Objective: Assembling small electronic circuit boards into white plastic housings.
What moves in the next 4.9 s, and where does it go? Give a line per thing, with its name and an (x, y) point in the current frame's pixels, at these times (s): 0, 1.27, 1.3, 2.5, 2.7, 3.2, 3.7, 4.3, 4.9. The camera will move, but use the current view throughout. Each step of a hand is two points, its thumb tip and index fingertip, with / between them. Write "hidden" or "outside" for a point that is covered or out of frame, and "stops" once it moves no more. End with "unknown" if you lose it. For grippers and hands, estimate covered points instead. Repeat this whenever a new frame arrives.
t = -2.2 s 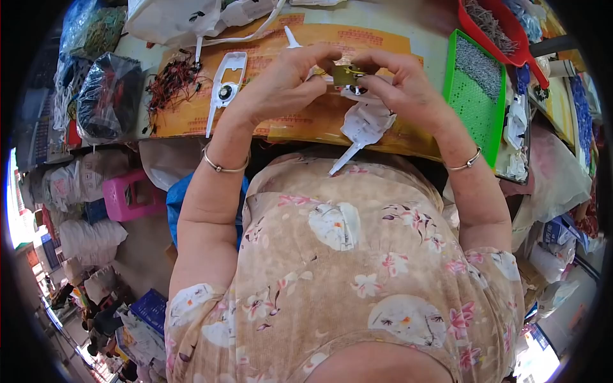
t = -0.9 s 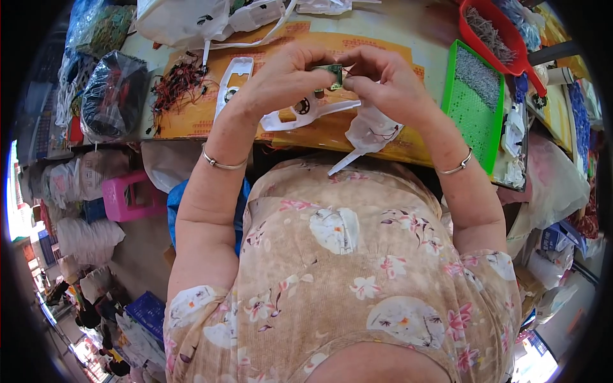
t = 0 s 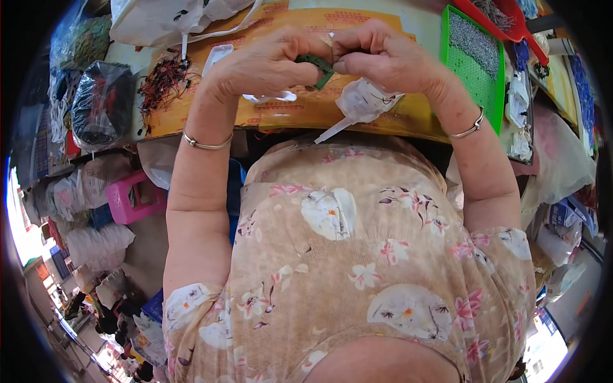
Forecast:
white plastic speaker frame: (216, 59) (216, 59) (216, 59) (216, 59) (216, 59) (216, 59) (216, 59) (218, 76) (219, 86)
small green circuit board: (317, 70) (320, 82) (319, 82) (315, 55) (303, 65) (308, 65) (317, 74) (294, 54) (232, 61)
white plastic speaker frame: (270, 97) (264, 93) (264, 93) (276, 69) (267, 78) (261, 86) (265, 94) (233, 91) (178, 101)
white plastic housing: (362, 96) (362, 98) (362, 98) (381, 73) (373, 71) (354, 68) (365, 58) (378, 46) (419, 53)
left hand: (313, 75)/(324, 78) (319, 77)/(327, 85) (318, 77)/(326, 85) (314, 46)/(310, 49) (309, 53)/(300, 58) (307, 61)/(308, 69) (322, 71)/(329, 78) (299, 58)/(297, 66) (232, 62)/(228, 58)
right hand: (340, 70)/(345, 73) (337, 76)/(339, 78) (339, 77)/(342, 81) (345, 42)/(335, 48) (338, 28)/(327, 32) (328, 61)/(324, 52) (329, 64)/(322, 60) (370, 24)/(370, 29) (376, 86)/(363, 70)

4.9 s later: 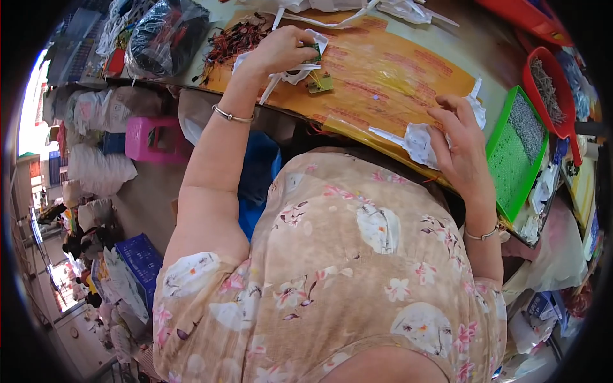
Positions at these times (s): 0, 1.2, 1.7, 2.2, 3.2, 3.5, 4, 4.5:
white plastic speaker frame: (292, 69) (195, 123) hidden hidden hidden hidden hidden hidden
small green circuit board: (313, 52) (189, 110) hidden hidden hidden hidden hidden hidden
white plastic speaker frame: (247, 65) (173, 111) hidden hidden hidden hidden hidden hidden
white plastic housing: hidden hidden outside outside (385, 83) (387, 77) (394, 105) (399, 114)
small green circuit board: hidden hidden outside outside hidden hidden (433, 72) (422, 67)
white plastic speaker frame: hidden hidden hidden hidden (426, 88) (401, 103) (403, 51) (381, 85)
left hand: (314, 52)/(310, 46) (183, 112)/(179, 111) (199, 35)/(195, 32) (313, 3)/outside (402, 82)/(428, 51) (414, 77)/(430, 47) (405, 62)/(419, 72) (416, 69)/(428, 62)
right hand: (437, 130)/(433, 113) (443, 121)/(440, 115) (428, 123)/(427, 115) (425, 136)/(424, 131) (430, 99)/(436, 59) (403, 93)/(393, 71) (438, 80)/(436, 69) (433, 75)/(430, 62)

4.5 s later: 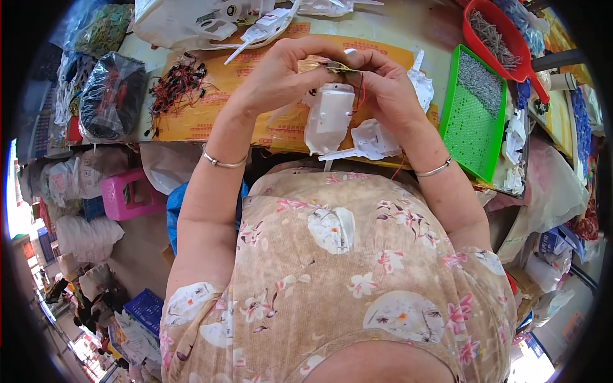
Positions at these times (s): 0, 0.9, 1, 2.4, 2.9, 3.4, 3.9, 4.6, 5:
white plastic housing: (329, 118) (328, 110) (337, 110) (345, 106) (355, 110) (346, 111) (348, 119) stops
small green circuit board: (341, 68) (317, 56) (317, 58) (115, 121) hidden hidden hidden hidden hidden
white plastic speaker frame: (308, 97) (286, 102) (292, 98) (127, 134) hidden hidden hidden hidden hidden
white plastic housing: (267, 27) (267, 27) (267, 27) (267, 27) (267, 27) (273, 21) (264, 20) (286, 43) (294, 58)
small green circuit board: hidden hidden hidden hidden hidden hidden hidden (321, 86) (305, 89)
white plastic speaker frame: hidden hidden hidden hidden hidden hidden hidden (297, 70) (286, 92)
left hand: (334, 73)/(345, 62) (319, 58)/(317, 57) (321, 64)/(319, 61) (110, 120)/(111, 113) (137, 151)/(131, 150) (267, 37)/(264, 19) (213, 20)/(238, 6) (244, 50)/(273, 44) (272, 85)/(269, 79)
right hand: (355, 71)/(349, 60) (337, 65)/(338, 58) (338, 67)/(337, 59) (342, 68)/(341, 66) (351, 69)/(351, 68) (336, 75)/(336, 72) (345, 64)/(346, 41) (328, 79)/(313, 63) (317, 82)/(311, 66)

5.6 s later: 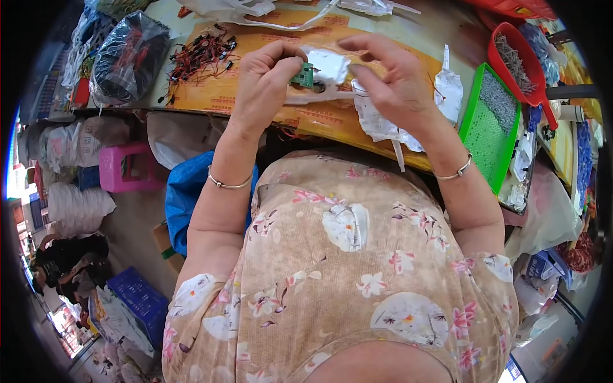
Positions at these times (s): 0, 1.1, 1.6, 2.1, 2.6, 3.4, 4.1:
white plastic housing: (327, 66) hidden (345, 84) (351, 85) (354, 89) (342, 90) (368, 106)
small green circuit board: (304, 75) (308, 66) (275, 72) (131, 134) hidden hidden hidden
white plastic speaker frame: (321, 97) (316, 107) (277, 110) (146, 138) hidden hidden hidden
small green circuit board: hidden hidden hidden hidden hidden outside (367, 47)
white plastic speaker frame: hidden hidden hidden hidden hidden outside (320, 6)
left hand: (299, 60)/(307, 60) (319, 70)/(322, 69) (285, 73)/(294, 67) (128, 130)/(130, 126) (160, 125)/(161, 130) outside outside
right hand: (360, 59)/(353, 44) (335, 81)/(332, 70) (354, 62)/(354, 64) (356, 64)/(354, 66) (361, 66)/(358, 69) (349, 75)/(349, 74) (369, 80)/(352, 63)

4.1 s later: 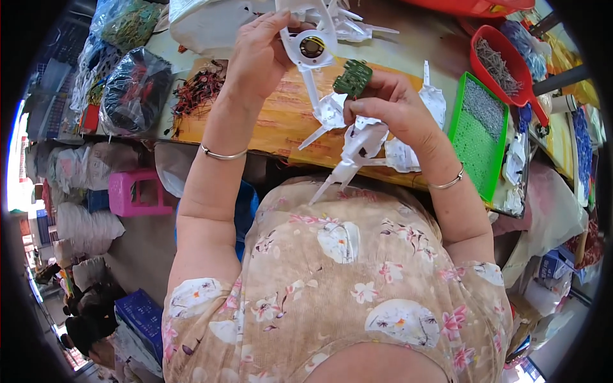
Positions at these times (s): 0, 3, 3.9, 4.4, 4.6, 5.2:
white plastic housing: (364, 140) (329, 121) (322, 116) (339, 103) stops
small green circuit board: (352, 79) (312, 104) hidden hidden hidden hidden
white plastic speaker frame: (309, 42) (296, 137) hidden hidden hidden hidden
white plastic speaker frame: hidden hidden hidden (289, 11) (289, 11) (268, 51)
small green circuit board: hidden hidden hidden (259, 19) (259, 19) (299, 80)
white bag with handles: (225, 24) (225, 24) (225, 24) (227, 27) (219, 49) (219, 49)
left hand: (279, 12)/(300, 20) (321, 104)/(330, 101) (174, 153)/(175, 151) (278, 69)/(275, 60) (299, 38)/(287, 30) (240, 62)/(271, 45)
right hand: (356, 109)/(340, 94) (334, 122)/(338, 124) (355, 98)/(361, 105) (367, 108)/(369, 110) (378, 109)/(377, 105) (382, 93)/(381, 82)

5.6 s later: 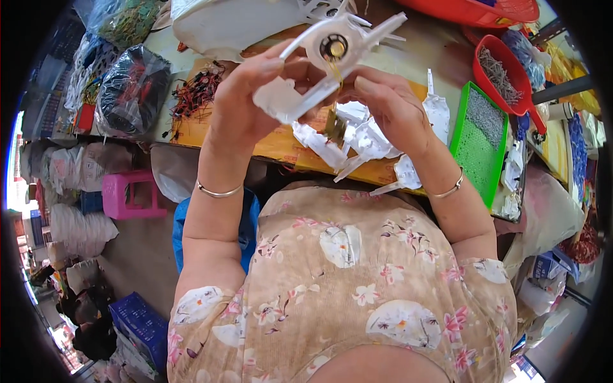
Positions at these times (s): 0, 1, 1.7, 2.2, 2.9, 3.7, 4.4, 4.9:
white plastic speaker frame: (326, 56) (347, 85) (331, 79) (342, 86) (337, 84) (215, 116) hidden hidden
small green circuit board: (335, 127) (349, 97) (330, 89) (324, 89) (323, 95) (177, 111) hidden hidden
white plastic housing: (321, 144) (329, 148) (329, 148) (340, 145) (345, 148) (357, 122) (357, 122) (362, 116)
left hand: (266, 62)/(323, 43) (325, 111)/(313, 88) (307, 88)/(320, 90) (304, 94)/(316, 98) (333, 99)/(337, 101) (177, 102)/(186, 96) (173, 173)/(168, 171) (348, 122)/(358, 86)
right hand: (362, 82)/(332, 75) (369, 75)/(346, 80) (363, 87)/(348, 85) (334, 105)/(331, 110) (330, 118)/(333, 124) (382, 94)/(380, 85) (406, 115)/(401, 112) (422, 185)/(427, 157)

